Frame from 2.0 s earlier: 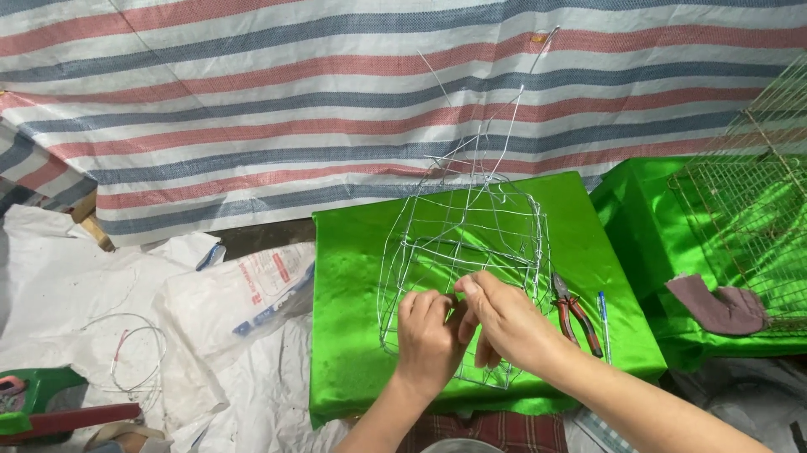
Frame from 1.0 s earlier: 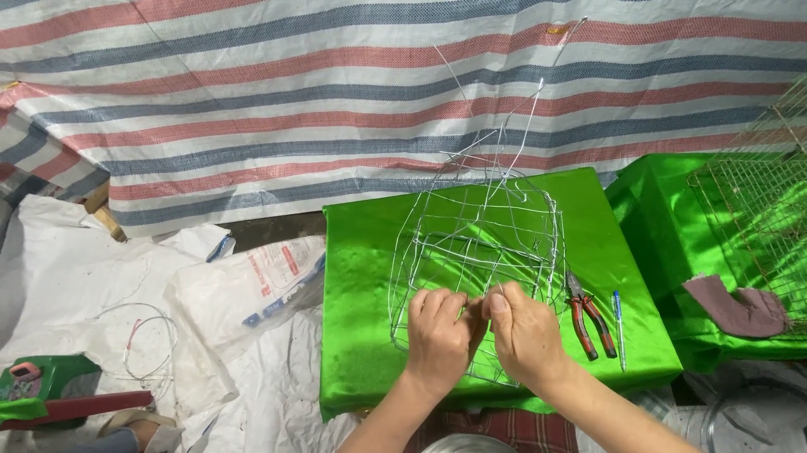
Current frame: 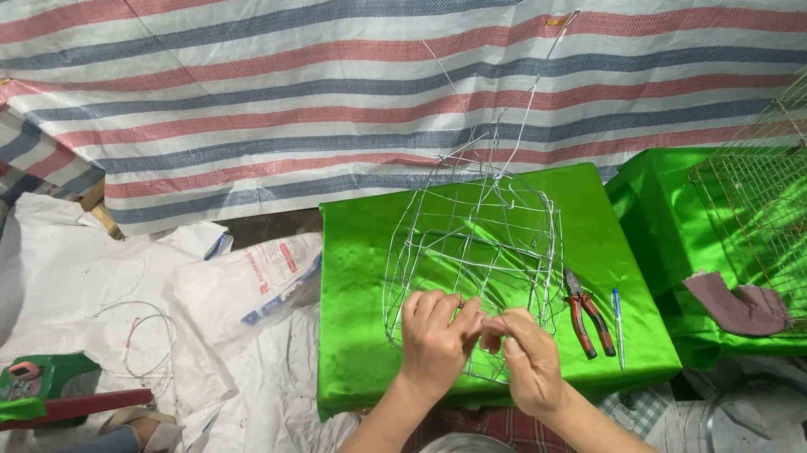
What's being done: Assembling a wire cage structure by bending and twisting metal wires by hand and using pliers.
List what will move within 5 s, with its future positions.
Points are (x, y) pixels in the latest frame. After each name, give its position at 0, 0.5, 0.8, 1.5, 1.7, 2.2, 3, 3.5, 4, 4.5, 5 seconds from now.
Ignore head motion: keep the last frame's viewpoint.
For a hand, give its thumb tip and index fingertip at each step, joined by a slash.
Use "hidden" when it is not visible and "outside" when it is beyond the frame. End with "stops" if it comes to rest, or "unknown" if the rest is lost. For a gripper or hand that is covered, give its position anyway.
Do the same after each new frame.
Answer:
silver wire cage frame: (475, 264) (477, 263) (476, 262) (472, 264) (472, 266) (471, 266) (474, 266) (467, 264) (456, 268) stops
left hand: (490, 311)/(478, 299) (482, 304)/(479, 300) (475, 302)/(468, 310) (466, 290)/(458, 255) (477, 284)/(470, 240) (484, 285)/(474, 235) (490, 288)/(461, 227) (488, 306)/(474, 252) (491, 306)/(478, 247) (487, 304)/(481, 262) (485, 302)/(489, 271)
right hand: (508, 342)/(482, 322) (494, 317)/(490, 321) (486, 292)/(490, 294) (485, 306)/(487, 295) (480, 311)/(484, 300) (480, 320)/(483, 299) (550, 278)/(561, 254) (524, 283)/(539, 233) (533, 288)/(536, 258) (504, 261)/(468, 234) (483, 286)/(450, 230)

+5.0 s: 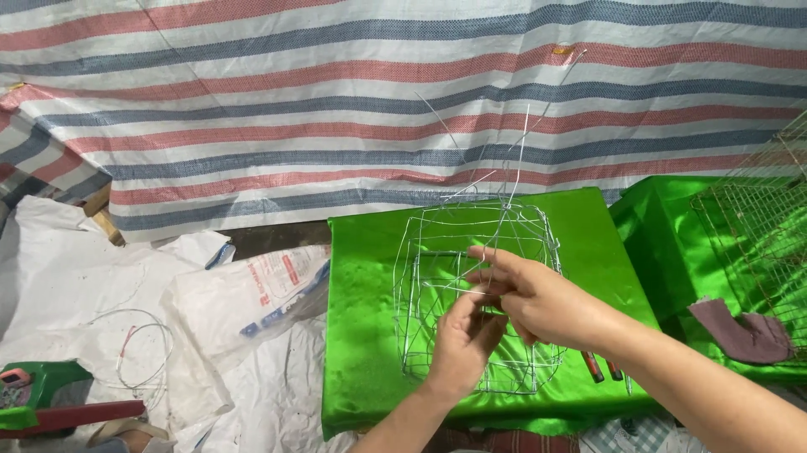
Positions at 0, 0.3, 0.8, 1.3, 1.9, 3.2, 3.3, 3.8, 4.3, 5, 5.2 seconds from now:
silver wire cage frame: (478, 292) (471, 285) (474, 283) (476, 284) (485, 284) (487, 282) (488, 284) (487, 278) (489, 280) (491, 284) (492, 287)
left hand: (507, 321)/(512, 290) (511, 321)/(511, 282) (512, 321)/(496, 268) (517, 316)/(509, 274) (513, 308)/(503, 285) (525, 315)/(521, 290) (529, 311)/(523, 291) (514, 312)/(517, 286) (508, 311)/(511, 283) stops
right hand: (507, 306)/(473, 249) (501, 303)/(484, 240) (498, 292)/(489, 261) (496, 287)/(496, 248) (505, 283)/(517, 265) (525, 282)/(557, 270) (519, 281)/(546, 255) (605, 219)/(600, 205) (534, 200)/(511, 191) (528, 215)/(513, 221) (542, 213)/(531, 210)

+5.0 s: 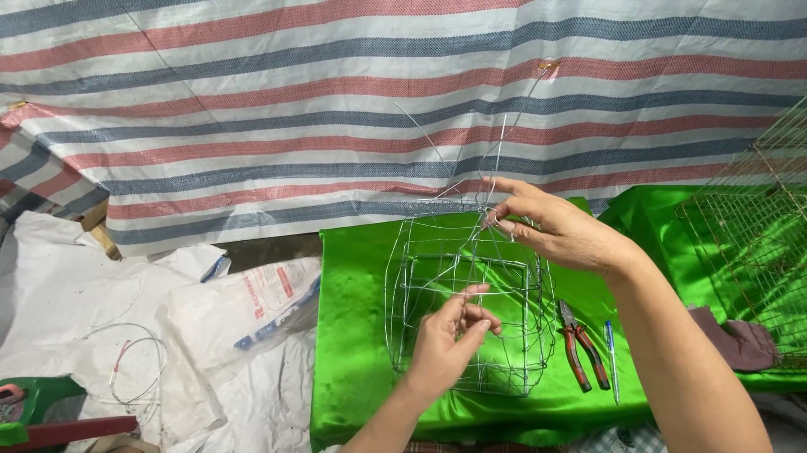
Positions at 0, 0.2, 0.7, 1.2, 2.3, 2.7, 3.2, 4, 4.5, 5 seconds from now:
silver wire cage frame: (469, 296) (470, 298) (476, 302) (476, 307) (467, 304) (469, 302) (465, 295) (474, 279) stops
left hand: (485, 326)/(489, 290) (486, 324)/(493, 295) (483, 322)/(490, 313) (492, 327)/(497, 312) (496, 325)/(495, 302) (497, 327)/(491, 291) (460, 348)/(452, 312) (441, 283)/(445, 270) (449, 298)/(451, 283) (443, 300)/(449, 289)
right hand: (502, 227)/(489, 233) (516, 225)/(506, 223) (539, 188)/(521, 193) (515, 196)/(540, 184) (524, 166)/(524, 178) (547, 171)/(545, 176) (578, 323)/(583, 317) (556, 313)/(562, 294) (544, 302)/(540, 287) (558, 302)/(548, 291)

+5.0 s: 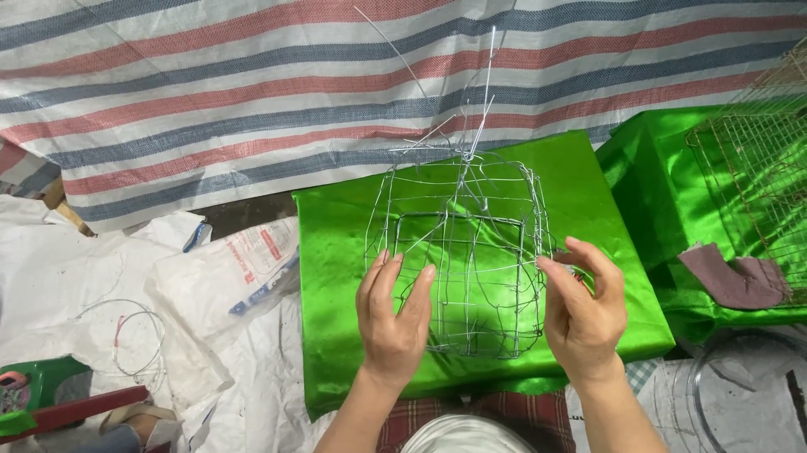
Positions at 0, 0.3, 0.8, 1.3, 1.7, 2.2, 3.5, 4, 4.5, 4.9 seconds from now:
silver wire cage frame: (459, 254) (458, 254) (460, 255) (458, 256) (456, 260) (455, 265) (450, 267) (451, 267) (438, 265) (436, 264)
left hand: (424, 276)/(428, 268) (429, 276)/(431, 264) (434, 277)/(433, 266) (437, 284)/(438, 270) (436, 289)/(437, 276) (432, 295)/(435, 283) (419, 301)/(407, 272) (412, 292)/(409, 274) (420, 308)/(402, 291) (446, 332)/(412, 306)
right hand: (557, 270)/(545, 261) (554, 262)/(548, 252) (547, 260)/(541, 249) (548, 265)/(534, 259) (546, 273)/(535, 268) (539, 277)/(534, 271) (471, 310)/(485, 283) (484, 302)/(482, 288) (485, 298)/(482, 289) (489, 288)/(494, 271)

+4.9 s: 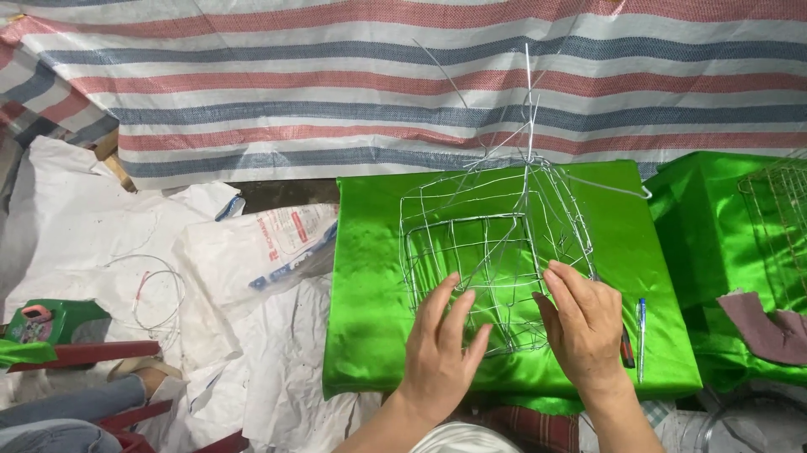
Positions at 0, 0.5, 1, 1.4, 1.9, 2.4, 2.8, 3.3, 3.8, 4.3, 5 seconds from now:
left hand: (491, 325)/(468, 292) (463, 285)/(467, 272) (435, 268)/(445, 264) (444, 276)/(448, 264) (432, 303)/(435, 278) (430, 268)/(416, 231) (439, 278)/(428, 246) (437, 279)/(416, 240) (490, 273)/(480, 259) (481, 216)/(483, 215) (439, 224)/(455, 222)

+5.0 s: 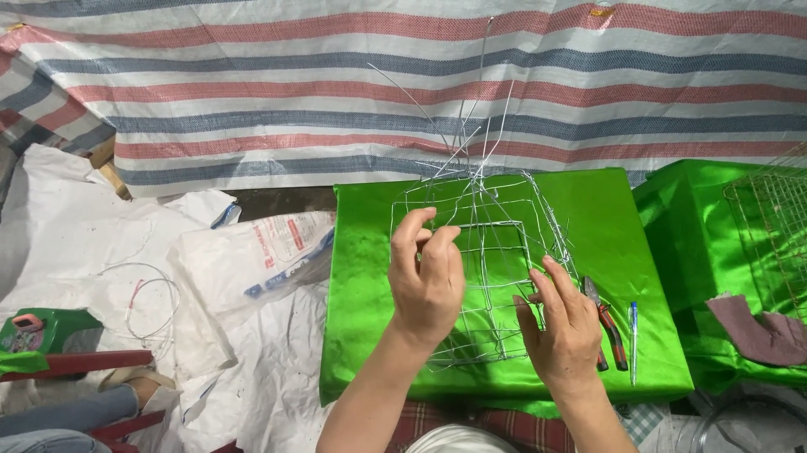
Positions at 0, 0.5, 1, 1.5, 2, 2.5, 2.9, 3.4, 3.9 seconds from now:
left hand: (436, 232)/(451, 230) (461, 238)/(475, 233) (485, 206)/(478, 183) (458, 192)/(455, 156) (465, 199)/(441, 163) (477, 242)/(454, 208) (493, 326)/(473, 302) (464, 301)/(474, 296) (459, 339)/(446, 329)

